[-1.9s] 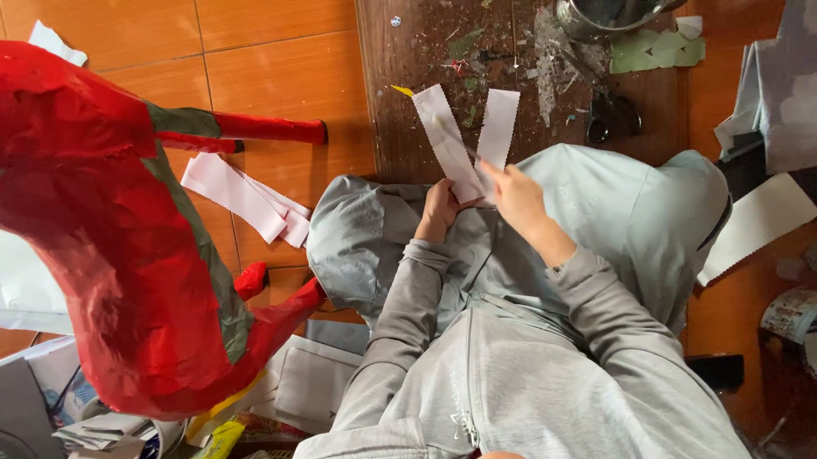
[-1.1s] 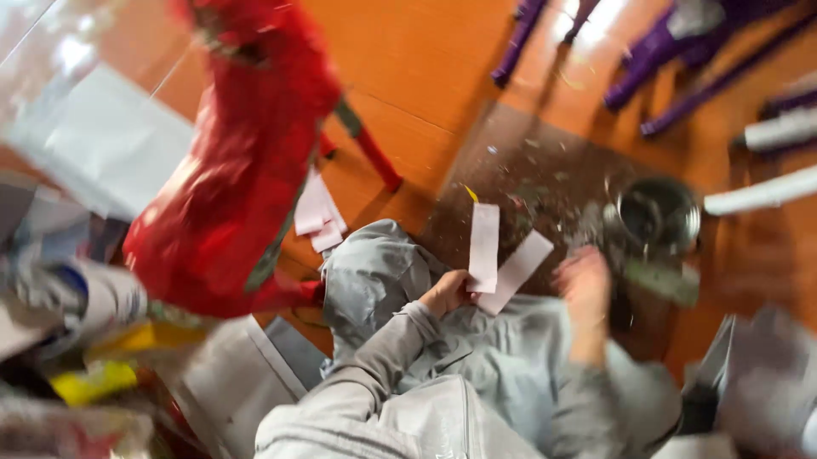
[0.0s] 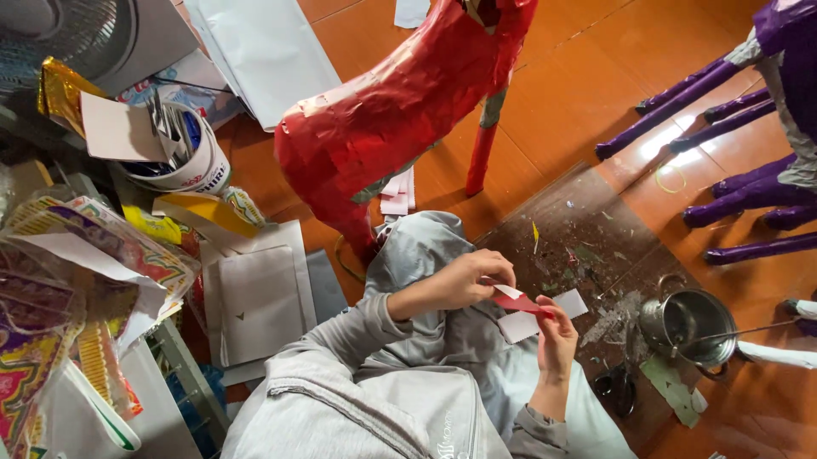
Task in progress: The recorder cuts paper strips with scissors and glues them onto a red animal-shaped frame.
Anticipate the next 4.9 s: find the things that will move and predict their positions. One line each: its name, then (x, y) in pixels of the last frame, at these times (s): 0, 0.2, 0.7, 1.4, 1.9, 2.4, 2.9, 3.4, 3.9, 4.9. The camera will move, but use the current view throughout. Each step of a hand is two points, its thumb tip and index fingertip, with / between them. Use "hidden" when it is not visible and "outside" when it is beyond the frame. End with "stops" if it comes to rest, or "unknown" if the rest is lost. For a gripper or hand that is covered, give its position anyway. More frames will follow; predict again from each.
red paper strip with white back: (517, 301) (512, 305) (446, 112) (481, 42) (475, 50) (479, 59) (477, 59) hidden hidden hidden
stack of pale pink paper strips: (397, 193) (397, 193) (397, 193) (397, 193) (397, 193) (397, 193) (397, 193) (397, 193) (397, 193) (398, 134)
left hand: (497, 294)/(509, 287) (471, 290)/(479, 282) (409, 40)/(419, 47) outside outside outside (467, 1)/(481, 10) (441, 108)/(449, 101) (480, 188)/(485, 181) (401, 184)/(388, 165)
right hand: (536, 313)/(540, 305) (545, 305)/(546, 295) (530, 134)/(523, 128) (523, 42)/(520, 46) (520, 54)/(531, 50) (517, 83)/(546, 52) (517, 77)/(543, 38) (526, 105)/(528, 102) (363, 306)/(356, 297) (366, 298)/(354, 285)

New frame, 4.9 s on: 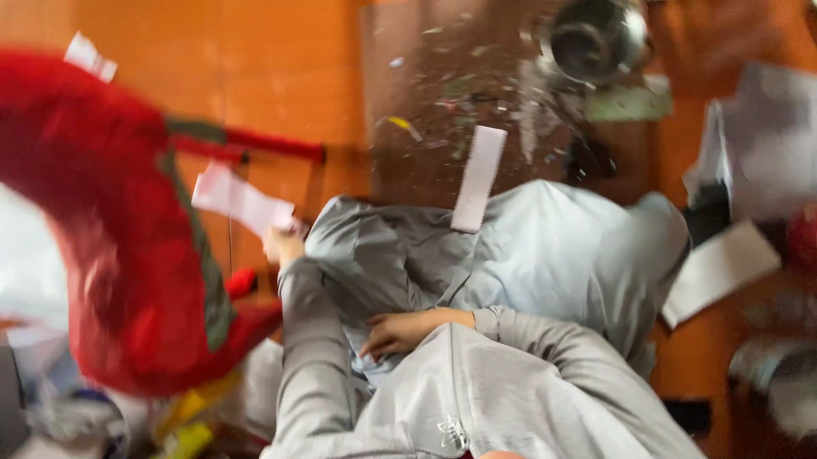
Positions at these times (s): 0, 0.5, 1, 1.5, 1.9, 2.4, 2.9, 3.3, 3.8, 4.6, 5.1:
long red paper strip with white back: hidden hidden (213, 184) (406, 177) (423, 177) (418, 176) (424, 181) (421, 198) (423, 210) (409, 242) (393, 254)
stack of pale pink paper strips: (243, 201) (247, 213) (218, 245) (218, 245) (269, 218) (273, 216) (259, 222) stops
left hand: (298, 225)/(272, 227) (255, 223)/(246, 222) (238, 224)/(231, 219) (383, 212)/(379, 188) (286, 170)/(280, 167) (286, 181)/(274, 176) (268, 223)/(237, 233) (400, 205)/(403, 197) (415, 230)/(410, 213) (394, 234)/(395, 223) (375, 267)/(378, 256)
right hand: (376, 359)/(359, 361) (357, 361)/(346, 362) (362, 298)/(349, 293) (430, 207)/(432, 183) (443, 205)/(447, 183) (439, 206)/(444, 184) (445, 204)/(445, 188) (421, 232)/(419, 197) (433, 223)/(424, 212) (453, 207)/(448, 202) (406, 269)/(395, 264)

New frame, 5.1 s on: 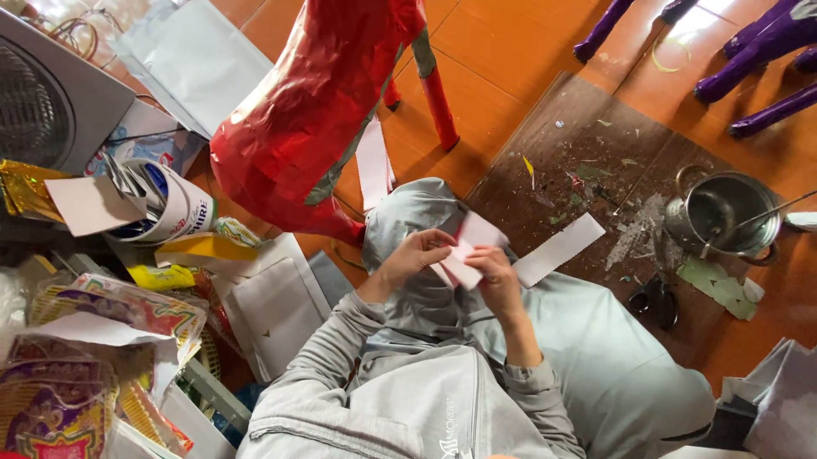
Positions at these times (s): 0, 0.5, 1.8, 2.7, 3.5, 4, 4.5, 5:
long red paper strip with white back: (468, 250) (480, 239) (518, 253) (559, 243) (556, 250) (551, 251) (548, 248) (544, 239)
left hand: (448, 249)/(454, 243) (380, 263)/(386, 244) (531, 223)/(535, 217) (550, 223)/(561, 214) (544, 231)/(556, 222) (540, 227)/(552, 219) (533, 224)/(544, 215) (507, 224)/(531, 255)
right hand: (469, 269)/(465, 258) (569, 248)/(565, 245) (545, 244)/(544, 228) (587, 235)/(602, 218) (588, 234)/(588, 230) (587, 233)/(589, 226) (570, 235)/(579, 220) (549, 249)/(558, 245)

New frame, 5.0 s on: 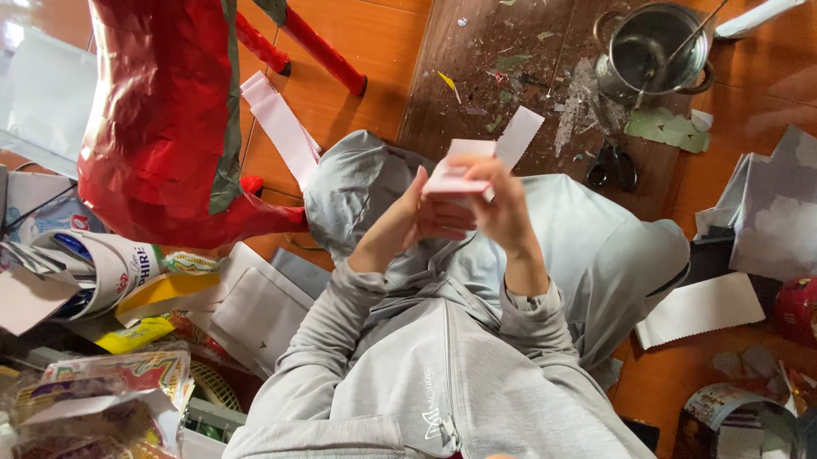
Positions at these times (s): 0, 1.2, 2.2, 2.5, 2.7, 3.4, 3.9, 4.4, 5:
long red paper strip with white back: (460, 172) (455, 198) (432, 171) (406, 166) (398, 176) stops
black-handled scissors: (610, 157) (610, 157) (610, 157) (610, 157) (610, 157) (606, 171) (602, 162) (486, 234) (424, 268)
left hand: (421, 169)/(459, 189) (434, 157)/(468, 133) (403, 133)/(436, 107) (376, 129)/(401, 108) (366, 141)/(386, 126) (372, 148)/(392, 133) (375, 145)/(395, 134) (379, 142)/(410, 123) (394, 154)/(398, 138)
right hand: (462, 185)/(468, 177) (466, 190)/(468, 167) (469, 187)/(478, 156) (548, 161)/(547, 141) (615, 160)/(628, 148) (618, 175)/(639, 139) (610, 168)/(637, 129) (541, 211)/(551, 154) (492, 290)/(465, 219)

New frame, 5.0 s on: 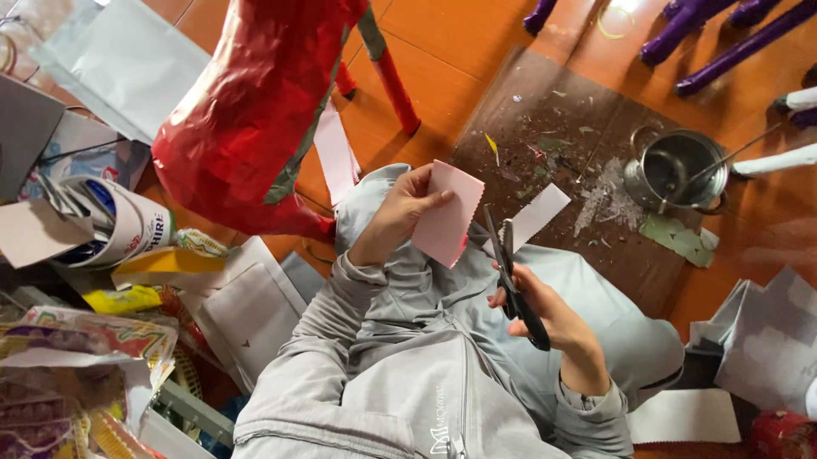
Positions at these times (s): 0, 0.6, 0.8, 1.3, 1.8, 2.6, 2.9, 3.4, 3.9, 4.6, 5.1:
long red paper strip with white back: (447, 213) (445, 224) (438, 232) (434, 237) (443, 234) (489, 237) (479, 247) (442, 217) (441, 240) (439, 248) (435, 231)
black-handled scissors: (508, 278) (508, 281) (501, 282) (483, 277) (492, 292) (436, 292) (425, 300) (506, 260) (522, 246) (514, 250) (638, 238)
left hand: (450, 191)/(454, 180) (449, 214)/(465, 194) (432, 230)/(465, 214) (445, 235)/(461, 221) (453, 234)/(474, 221) (488, 222)/(504, 221) (483, 237)/(493, 226) (444, 180)/(452, 168) (453, 234)/(467, 226) (456, 237)/(466, 231) (451, 208)/(454, 204)
right hand: (510, 336)/(495, 266) (511, 335)/(485, 277) (525, 338)/(476, 282) (490, 319)/(467, 278) (502, 294)/(496, 249) (466, 286)/(460, 264) (449, 307)/(438, 281) (501, 316)/(488, 257) (531, 306)/(477, 267) (499, 283)/(482, 264) (604, 248)/(630, 242)

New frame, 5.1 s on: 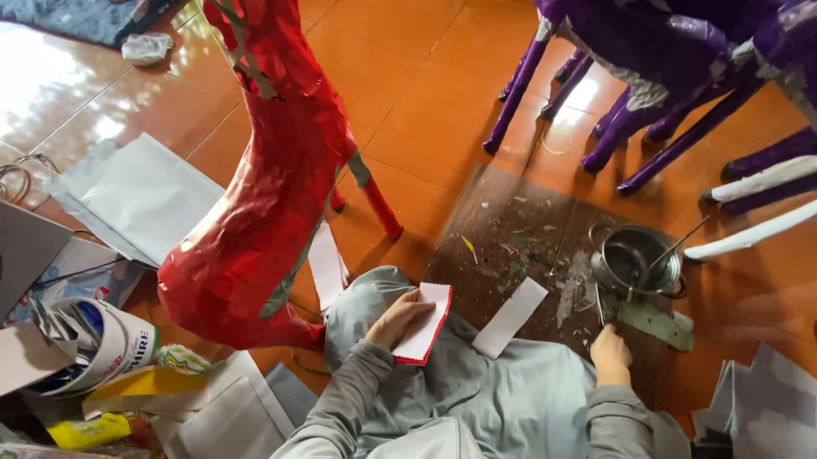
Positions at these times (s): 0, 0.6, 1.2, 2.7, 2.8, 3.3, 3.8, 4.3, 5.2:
long red paper strip with white back: (423, 324) (434, 326) (471, 327) (427, 273) (428, 273) (427, 270) (461, 276) (477, 313) (480, 308)
black-handled scissors: (603, 319) (610, 348) stops
glue brush stick with pale tip: (632, 286) (632, 286) (632, 286) (651, 314) (657, 320) (656, 319) (637, 320) (569, 308) (500, 337)
left hand: (435, 301)/(438, 297) (438, 299)/(443, 290) (468, 321)/(474, 303) (420, 277)/(419, 265) (419, 277)/(416, 264) (417, 276)/(417, 263) (452, 279)/(455, 263) (470, 314)/(469, 309) (471, 316)/(474, 322)
right hand: (584, 336)/(607, 328) (556, 329)/(571, 304) (492, 302)/(487, 317) (641, 328)/(654, 320) (648, 328)/(656, 319) (684, 343)/(669, 335) (628, 355)/(629, 343) (559, 367)/(562, 352) (524, 388)/(522, 363)

